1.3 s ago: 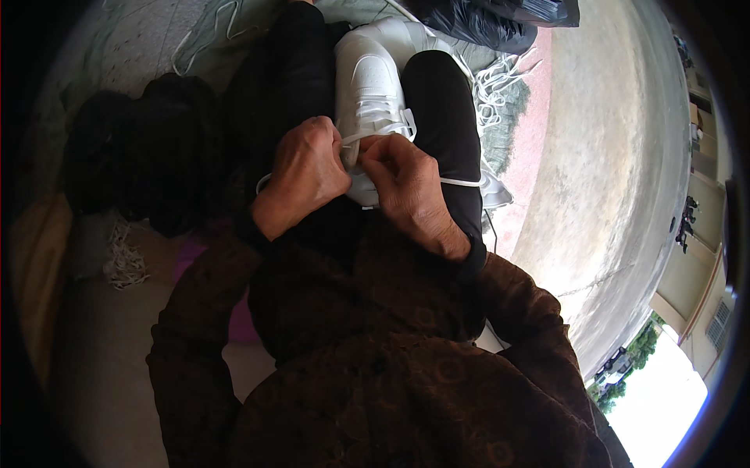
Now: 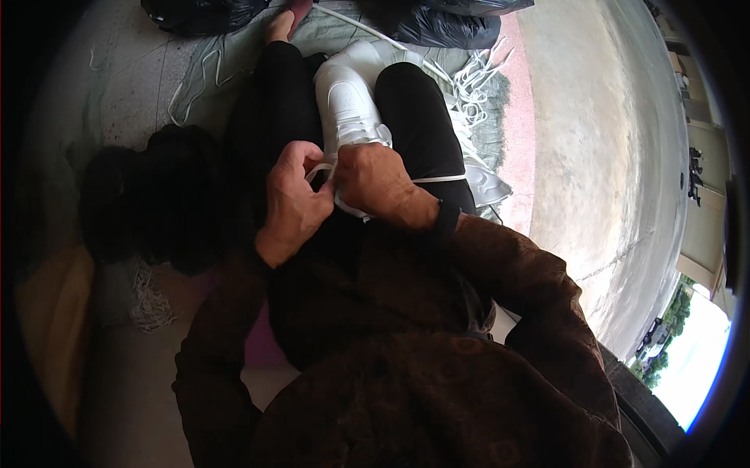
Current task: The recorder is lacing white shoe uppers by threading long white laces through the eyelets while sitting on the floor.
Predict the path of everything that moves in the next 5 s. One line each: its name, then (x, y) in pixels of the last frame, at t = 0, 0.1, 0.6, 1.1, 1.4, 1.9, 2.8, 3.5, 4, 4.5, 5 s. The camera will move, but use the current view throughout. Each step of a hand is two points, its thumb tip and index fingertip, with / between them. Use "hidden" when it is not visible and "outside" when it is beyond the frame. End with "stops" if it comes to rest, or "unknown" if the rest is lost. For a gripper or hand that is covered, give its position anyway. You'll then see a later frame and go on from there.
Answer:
white shoe upper: (353, 126) (357, 138) (355, 136) (357, 139) (355, 136) (352, 141) (359, 140) (358, 139) (361, 135) (357, 141) (352, 144)
long white shoelace: (356, 137) (354, 155) (375, 157) (355, 166) (372, 157) (373, 173) (379, 173) (369, 163) (371, 154) (365, 161) (352, 160)
left hand: (327, 177)/(319, 159) (343, 217)/(336, 199) (357, 199)/(347, 197) (226, 171)/(227, 201) (348, 161)/(345, 154) (330, 169)/(327, 166) (336, 172)/(332, 169) (343, 191)/(332, 192) (177, 160)/(187, 170) (271, 185)/(277, 185) (323, 179)/(328, 173)
right hand: (344, 184)/(345, 175) (346, 243)/(342, 232) (507, 116)/(505, 129) (401, 155)/(412, 147) (393, 172)/(403, 152) (411, 177)/(419, 180) (445, 146)/(456, 166) (385, 155)/(404, 165) (486, 75)/(487, 77) (413, 172)/(408, 159) (384, 171)/(384, 164)

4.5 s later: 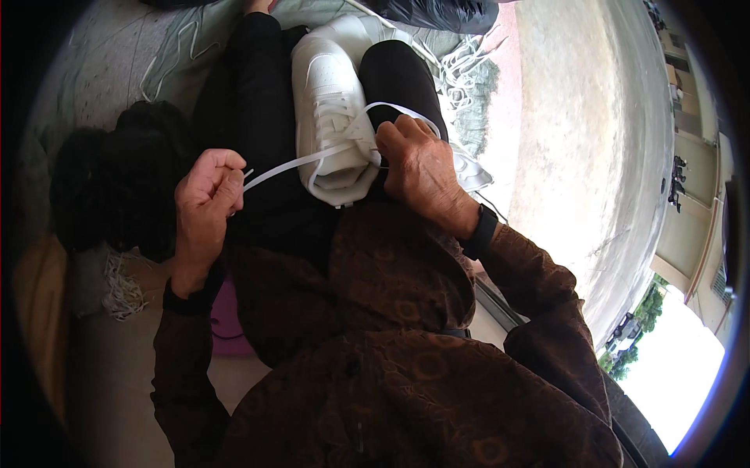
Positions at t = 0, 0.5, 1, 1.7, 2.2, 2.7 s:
long white shoelace: (342, 144) (328, 142) (333, 150) (348, 125) (349, 129) (350, 142)
left hand: (238, 169)/(244, 169) (295, 162)/(301, 156) (300, 158)/(298, 139) (308, 156)/(320, 129) (312, 169)/(315, 159) (314, 176)/(317, 165)
right hand: (393, 157)/(389, 143) (362, 155)/(362, 146) (376, 153)/(378, 145) (370, 155)/(367, 135) (341, 220)/(346, 203) (353, 199)/(359, 192)

